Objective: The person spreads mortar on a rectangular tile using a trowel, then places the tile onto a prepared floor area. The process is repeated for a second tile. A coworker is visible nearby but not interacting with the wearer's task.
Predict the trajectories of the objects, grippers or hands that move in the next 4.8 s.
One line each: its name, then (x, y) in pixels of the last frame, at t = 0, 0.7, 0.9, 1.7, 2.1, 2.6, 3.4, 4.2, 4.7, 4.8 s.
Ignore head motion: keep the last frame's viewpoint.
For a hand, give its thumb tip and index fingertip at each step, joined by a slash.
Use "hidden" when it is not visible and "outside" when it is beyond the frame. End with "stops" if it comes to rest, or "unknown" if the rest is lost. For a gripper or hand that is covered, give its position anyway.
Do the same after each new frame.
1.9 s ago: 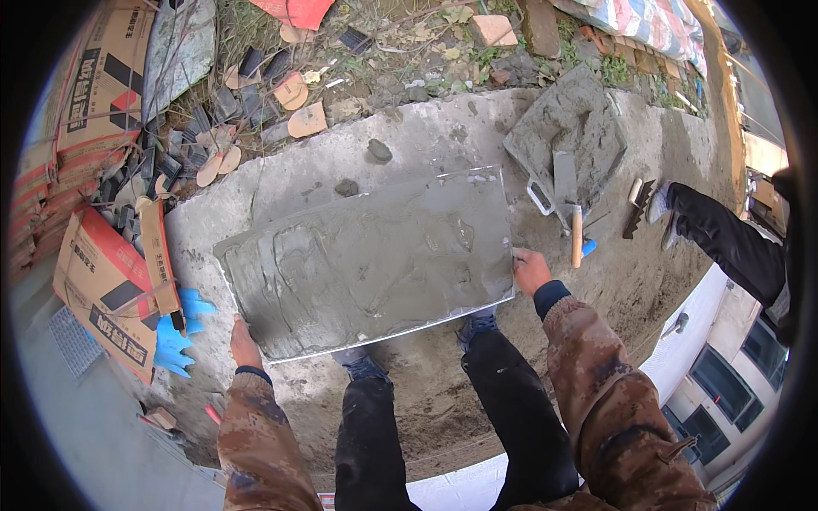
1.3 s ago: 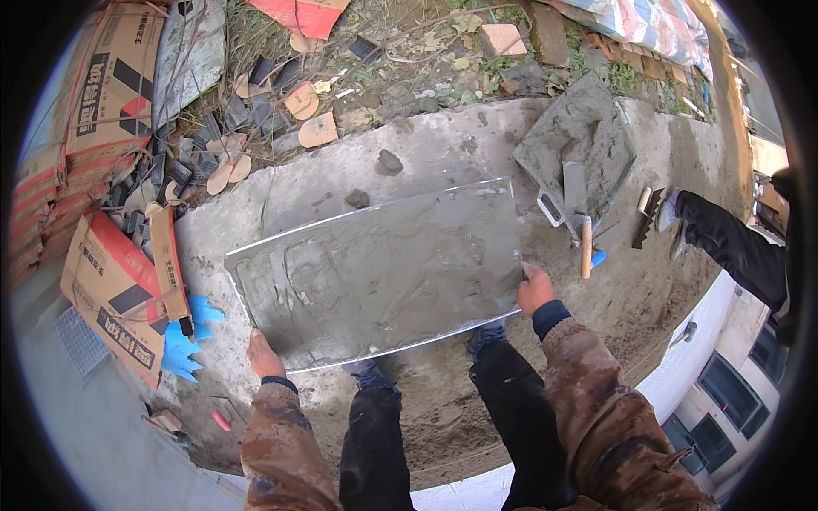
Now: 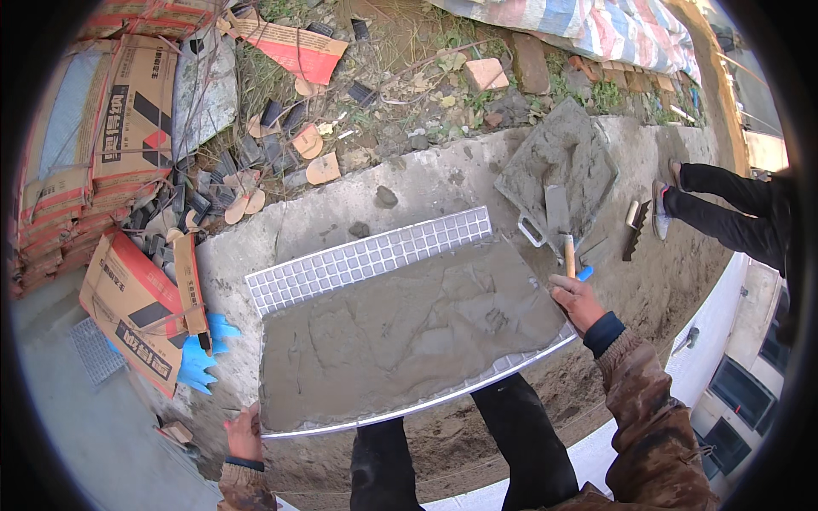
large rectangular grey tile: (409, 335) (407, 329) (400, 324) (405, 314) (409, 316) (421, 329) (531, 459) outside (652, 492) (651, 488)
left hand: (242, 409)/(260, 408) (243, 382)/(246, 359) (244, 371)/(246, 348) (243, 343)/(244, 321) (248, 352)/(248, 329) (248, 348)/(247, 326) (203, 400)/(201, 363) (608, 494)/(591, 456) (686, 421)/(672, 396) (690, 410)/(676, 389)
right hand: (555, 290)/(549, 289) (557, 284)/(549, 266) (566, 301)/(559, 264) (587, 269)/(563, 260) (593, 261)/(563, 252) (600, 260)/(568, 251) (683, 372)/(645, 369) (679, 492)/(658, 489) outside outside

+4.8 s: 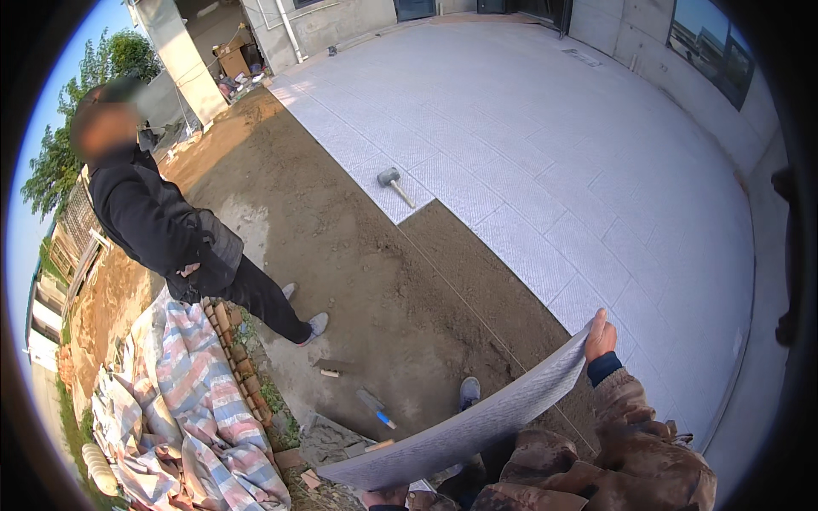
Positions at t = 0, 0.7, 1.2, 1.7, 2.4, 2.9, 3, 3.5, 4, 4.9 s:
large rectangular grey tile: (473, 424) (481, 322) (477, 303) (486, 291) (463, 261) (463, 256) (463, 256) (461, 255) (461, 256) (470, 257)
left hand: (382, 471)/(382, 464) (369, 325)/(385, 331) (368, 285)/(378, 298) (385, 268)/(391, 275) (394, 242)/(397, 249) (393, 234)/(397, 242) (392, 234)/(396, 242) (391, 230)/(395, 241) (389, 226)/(389, 240) (444, 257)/(455, 231)
right hand: (602, 312)/(593, 336) (639, 300)/(623, 326) (621, 332)/(600, 356) (614, 328)/(594, 354) (557, 303)/(543, 322) (554, 295)/(541, 313) (553, 296)/(539, 312) (551, 296)/(539, 314) (548, 296)/(535, 316) (517, 299)/(524, 318)

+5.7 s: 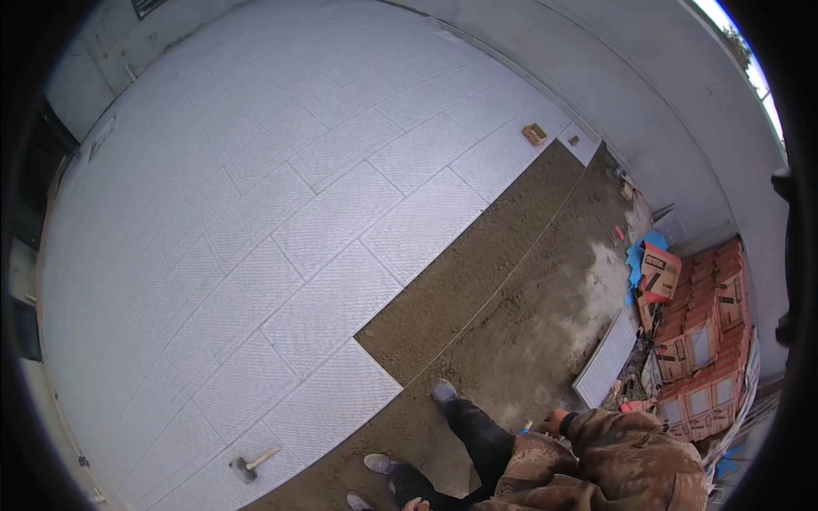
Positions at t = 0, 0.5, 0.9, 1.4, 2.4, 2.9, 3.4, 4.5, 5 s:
wooden-handled trowel: hidden hidden (550, 434) (550, 434) (550, 434) (550, 434) (550, 434) (550, 440) (558, 461)
left hand: (426, 500)/(420, 496) (393, 472)/(387, 466) (456, 434)/(448, 431) (540, 342)/(529, 343) (619, 328)/(612, 327) (626, 316)/(622, 311) (605, 351)/(608, 340) (592, 352)/(607, 351) (592, 351)/(605, 349)
right hand: (539, 427)/(546, 428) (562, 487)/(567, 493) (579, 465)/(575, 472) (597, 458)/(588, 465) (593, 442)/(584, 442) (574, 414)/(562, 414) (549, 427)/(540, 428) (534, 431)/(528, 432) (541, 456)/(536, 459)

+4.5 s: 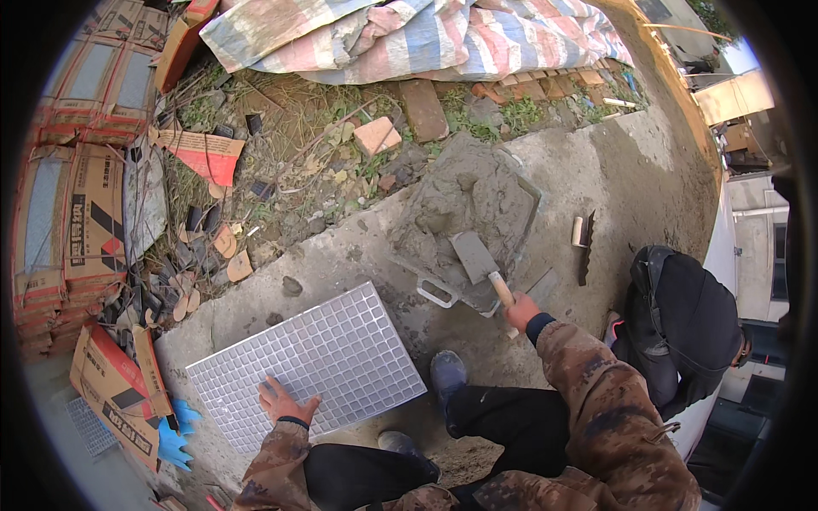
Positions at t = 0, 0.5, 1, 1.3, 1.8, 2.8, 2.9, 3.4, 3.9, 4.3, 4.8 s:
wooden-handled trowel: (486, 271) (529, 238) (502, 259) (473, 245) (491, 281) (467, 245) (468, 241) (474, 236) (488, 225) (429, 255) (306, 389)
left hand: (318, 402)/(266, 378) (312, 397)/(260, 371) (311, 404)/(263, 372) (306, 402)/(262, 372) (305, 402)/(264, 371) (306, 405)/(264, 373) (307, 405)/(264, 374) (308, 404)/(265, 373) (310, 401)/(267, 371) (309, 396)/(269, 373) (300, 425)/(260, 427)
right hand: (505, 309)/(509, 307) (543, 272)/(551, 269) (535, 279)/(534, 270) (500, 270)/(502, 264) (513, 302)/(518, 297) (461, 256)/(461, 268) (461, 253)/(461, 265) (469, 252)/(467, 264) (485, 252)/(484, 263) (460, 288)/(462, 297) (363, 383)/(348, 370)

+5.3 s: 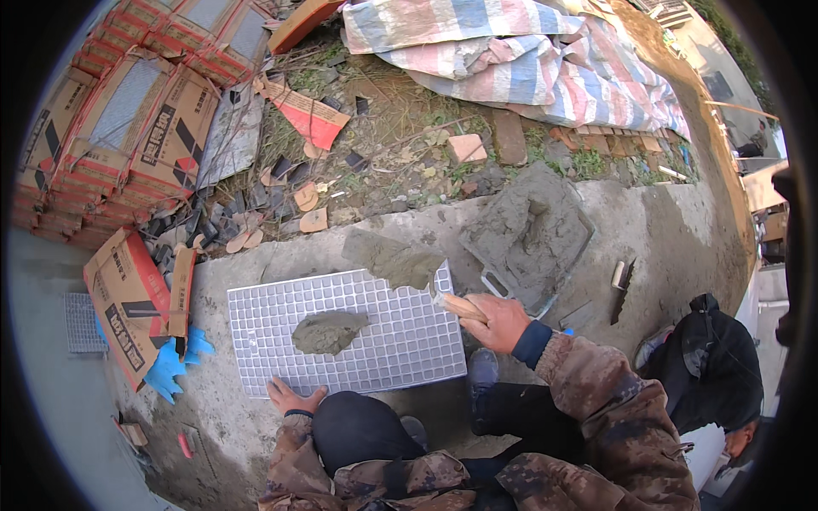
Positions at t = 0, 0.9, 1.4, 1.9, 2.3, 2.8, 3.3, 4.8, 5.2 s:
wooden-handled trowel: (428, 284) (536, 289) (523, 270) (519, 248) (524, 251) (546, 231) (475, 252) (526, 278) (514, 262)
left hand: (321, 390)/(271, 376) (302, 388)/(264, 375) (310, 394)/(262, 376) (312, 396)/(263, 377) (311, 395)/(262, 377) (307, 391)/(263, 375) (324, 391)/(273, 377) (316, 391)/(267, 375) (315, 392)/(267, 375)
right hand: (468, 324)/(472, 307) (543, 307)/(554, 313) (523, 282)/(529, 301) (515, 258)/(514, 275) (519, 263)/(516, 278) (541, 250)/(539, 263) (510, 286)/(513, 271) (538, 289)/(555, 307) (525, 270)/(538, 291)

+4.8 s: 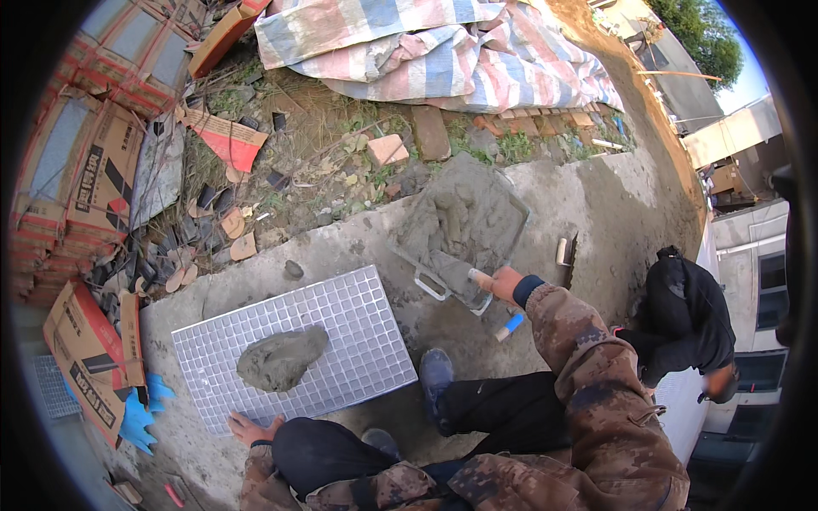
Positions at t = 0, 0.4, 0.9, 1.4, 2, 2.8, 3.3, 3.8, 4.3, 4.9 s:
wooden-handled trowel: (463, 272) (448, 258) (450, 246) (344, 332) (297, 362) (375, 350) (310, 348) (287, 339) (324, 315) (265, 359)
left hand: (279, 419)/(228, 410) (277, 420)/(228, 411) (279, 419)/(228, 411) (286, 416)/(234, 411) (287, 416)/(236, 411) (288, 420)/(236, 412) (290, 419)/(239, 413) (288, 414)/(242, 424) (291, 409)/(276, 414) (290, 409)/(277, 414)
right hand: (477, 281)/(498, 296) (460, 265)/(478, 283) (473, 268)/(481, 277) (405, 334)/(393, 320) (345, 378)/(336, 355) (429, 356)/(424, 350) (345, 336)/(345, 319) (310, 332)/(324, 318) (347, 292)/(341, 269) (283, 346)/(304, 333)

